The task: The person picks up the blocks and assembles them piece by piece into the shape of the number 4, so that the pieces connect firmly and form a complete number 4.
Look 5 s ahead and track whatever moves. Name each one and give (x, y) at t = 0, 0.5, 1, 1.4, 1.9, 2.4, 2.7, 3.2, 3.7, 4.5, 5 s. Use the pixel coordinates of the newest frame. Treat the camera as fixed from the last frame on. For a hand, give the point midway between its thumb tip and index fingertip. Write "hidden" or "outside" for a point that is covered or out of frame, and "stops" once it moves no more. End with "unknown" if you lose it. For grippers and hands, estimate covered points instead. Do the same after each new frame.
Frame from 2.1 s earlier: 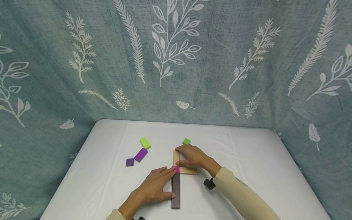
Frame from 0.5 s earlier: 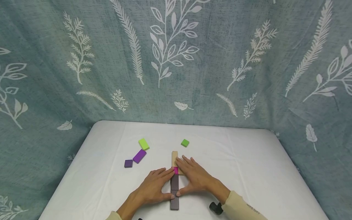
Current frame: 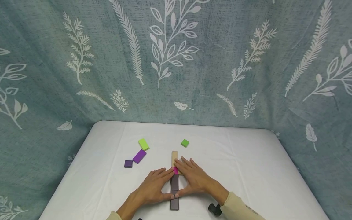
purple rectangular block: (140, 156) (140, 156) (140, 156) (140, 156) (140, 156) (140, 156) (140, 156) (140, 156) (144, 159) (155, 166) (160, 168)
left hand: (179, 180) (179, 180) (179, 180) (178, 178) (165, 163) (147, 154) (146, 154) (145, 155) (148, 157) (161, 164) (165, 166)

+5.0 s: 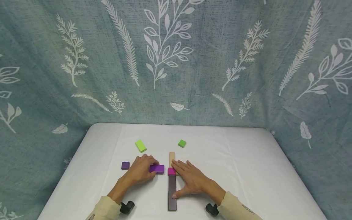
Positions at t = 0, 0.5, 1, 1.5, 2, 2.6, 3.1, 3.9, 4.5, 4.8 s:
left hand: (162, 167) (164, 168) (165, 168) (166, 168) (166, 169) (166, 170) (166, 170) (166, 166) (152, 155) (148, 155)

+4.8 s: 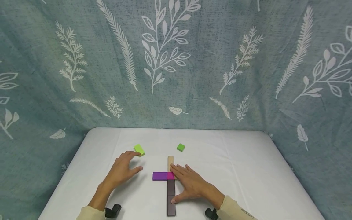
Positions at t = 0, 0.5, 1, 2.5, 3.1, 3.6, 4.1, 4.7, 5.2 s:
dark purple square block: (124, 170) (124, 170) (124, 170) (125, 170) (127, 170) (131, 171) (139, 172) (147, 175) (149, 176)
left hand: (147, 159) (139, 162) (135, 165) (135, 169) (136, 168) (141, 169) (149, 170) (156, 172) (158, 173)

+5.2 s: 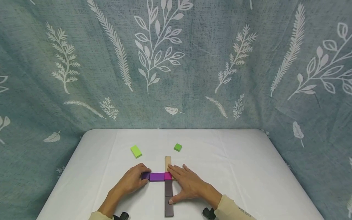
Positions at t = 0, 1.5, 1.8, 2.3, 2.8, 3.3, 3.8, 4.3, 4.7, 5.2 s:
left hand: (155, 174) (155, 170) (151, 163) (143, 154) (139, 150) (138, 149) (139, 149) (141, 149) (142, 150) (144, 150)

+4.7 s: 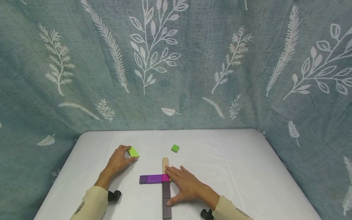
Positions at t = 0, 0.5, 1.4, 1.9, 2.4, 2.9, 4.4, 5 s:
lime green rectangular block: (133, 153) (136, 154) (142, 163) (144, 167) (144, 167) stops
left hand: (139, 151) (141, 152) (149, 161) (150, 164) (151, 165) (150, 166) (152, 156) (160, 150)

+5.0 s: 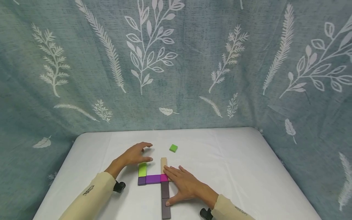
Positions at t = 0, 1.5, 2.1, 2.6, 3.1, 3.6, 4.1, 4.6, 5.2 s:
green square block: (173, 148) (173, 148) (174, 148) (172, 147) (167, 147) (160, 148) (154, 150) (147, 152) (143, 157)
left hand: (158, 150) (179, 147) (181, 148) (179, 147) (174, 146) (167, 147) (161, 149) (154, 152) (151, 155)

